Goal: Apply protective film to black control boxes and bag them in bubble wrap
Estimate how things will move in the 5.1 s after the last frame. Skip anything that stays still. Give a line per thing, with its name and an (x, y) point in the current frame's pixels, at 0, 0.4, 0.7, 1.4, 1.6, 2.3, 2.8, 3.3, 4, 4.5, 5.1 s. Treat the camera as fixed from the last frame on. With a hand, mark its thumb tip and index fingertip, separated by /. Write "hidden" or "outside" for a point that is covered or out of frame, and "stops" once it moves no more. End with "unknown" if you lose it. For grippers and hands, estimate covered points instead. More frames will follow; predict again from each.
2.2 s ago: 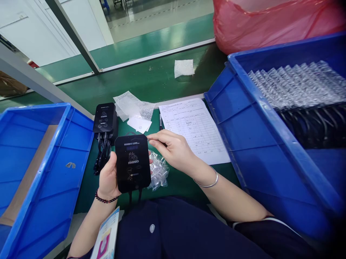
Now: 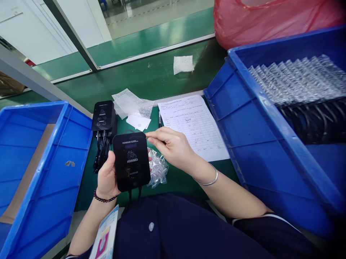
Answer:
black control box with cables: (131, 160) (131, 160) (132, 160) (132, 160) (132, 160) (134, 159) (135, 160) (135, 161) (128, 157) (104, 151) (85, 142)
green tweezers: hidden hidden hidden hidden hidden (157, 137) (154, 136) (150, 138) (149, 144) (174, 163) (163, 149)
clear protective film: hidden hidden hidden hidden hidden hidden hidden (138, 159) (132, 149) (133, 177) hidden
left hand: (111, 149)/(136, 143) (111, 149)/(137, 144) (113, 148)/(136, 142) (113, 148)/(137, 142) (113, 148)/(137, 144) (118, 152)/(136, 146) (120, 154)/(138, 147) (124, 154)/(138, 145) (116, 152)/(128, 142) (78, 151)/(104, 135) (52, 147)/(84, 122)
right hand: (151, 138)/(144, 136) (151, 138)/(144, 137) (151, 138)/(144, 136) (152, 137)/(144, 136) (152, 137)/(145, 136) (148, 138)/(151, 136) (145, 137)/(150, 138) (146, 139)/(150, 142) (141, 144)/(139, 146) (163, 155)/(161, 158) (141, 155)/(135, 148)

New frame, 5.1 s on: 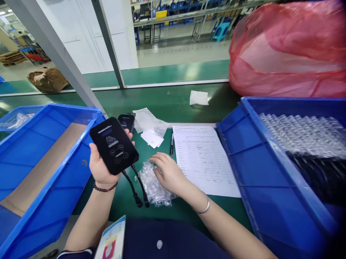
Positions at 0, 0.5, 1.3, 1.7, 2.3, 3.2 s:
black control box with cables: (114, 145) (191, 130) (218, 117) (233, 113) (221, 119) (169, 152)
green tweezers: (175, 168) (166, 161) stops
bubble wrap bag: (145, 119) (144, 118) (166, 113) (180, 125) (159, 133) (131, 119)
left hand: (91, 143)/(117, 129) (156, 124)/(152, 121) (173, 139)/(171, 137) (160, 139)/(163, 135) (162, 142)/(158, 137) (138, 124)/(139, 121)
right hand: (152, 169)/(147, 162) (189, 148)/(182, 154) (178, 138)/(186, 132) (196, 139)/(196, 132) (199, 145)/(192, 139) (179, 178)/(190, 191)

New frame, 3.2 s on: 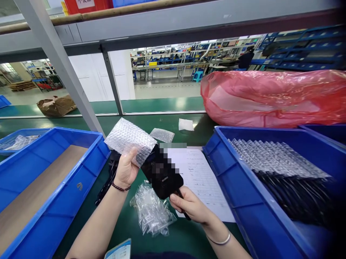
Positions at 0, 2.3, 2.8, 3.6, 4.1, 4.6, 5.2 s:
black control box with cables: (115, 155) (115, 155) (122, 148) (131, 157) (144, 170) (139, 160) (126, 177)
green tweezers: (163, 183) (163, 183) (163, 183) (163, 183) (163, 183) (163, 183) (153, 182)
right hand: (170, 195)/(182, 210) (286, 225)/(291, 229) unknown

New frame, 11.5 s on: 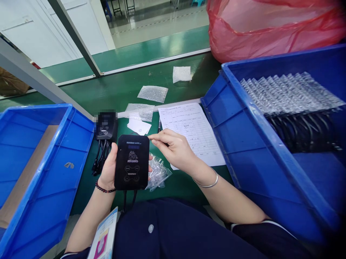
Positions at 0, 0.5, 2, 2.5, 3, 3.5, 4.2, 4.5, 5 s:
left hand: (116, 142)/(146, 145) (116, 142)/(146, 144) (118, 140)/(146, 143) (118, 142)/(146, 145) (117, 141)/(145, 144) (115, 142)/(144, 144) (116, 146)/(140, 144) (117, 147)/(139, 143) (120, 150)/(138, 141)
right hand: (155, 140)/(148, 138) (155, 140)/(148, 138) (156, 139)/(148, 137) (154, 140)/(147, 139) (154, 140)/(148, 138) (155, 139)/(147, 138) (147, 142)/(144, 136) stops

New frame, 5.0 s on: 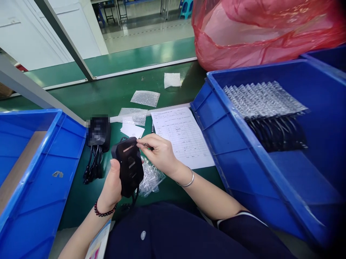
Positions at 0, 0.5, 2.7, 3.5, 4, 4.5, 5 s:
black control box with cables: (129, 166) (131, 166) (129, 164) (83, 160) (104, 143) (178, 107) (146, 131)
green tweezers: (148, 147) (146, 140) (139, 146) (155, 162) (144, 165) (134, 167) (134, 167)
bubble wrap bag: (133, 116) (133, 116) (133, 116) (133, 116) (133, 116) (130, 109) (95, 104)
clear protective film: hidden (134, 162) (130, 161) (164, 191) hidden hidden hidden
left hand: (112, 156)/(131, 146) (117, 158)/(131, 150) (111, 155)/(131, 148) (56, 156)/(92, 143) (70, 134)/(111, 123) (124, 104)/(125, 104) (92, 110)/(94, 115)
right hand: (140, 144)/(136, 144) (139, 140)/(141, 146) (134, 146)/(134, 146) (154, 152)/(154, 155) (131, 171)/(127, 166) (174, 133)/(166, 136) (152, 159)/(162, 169)

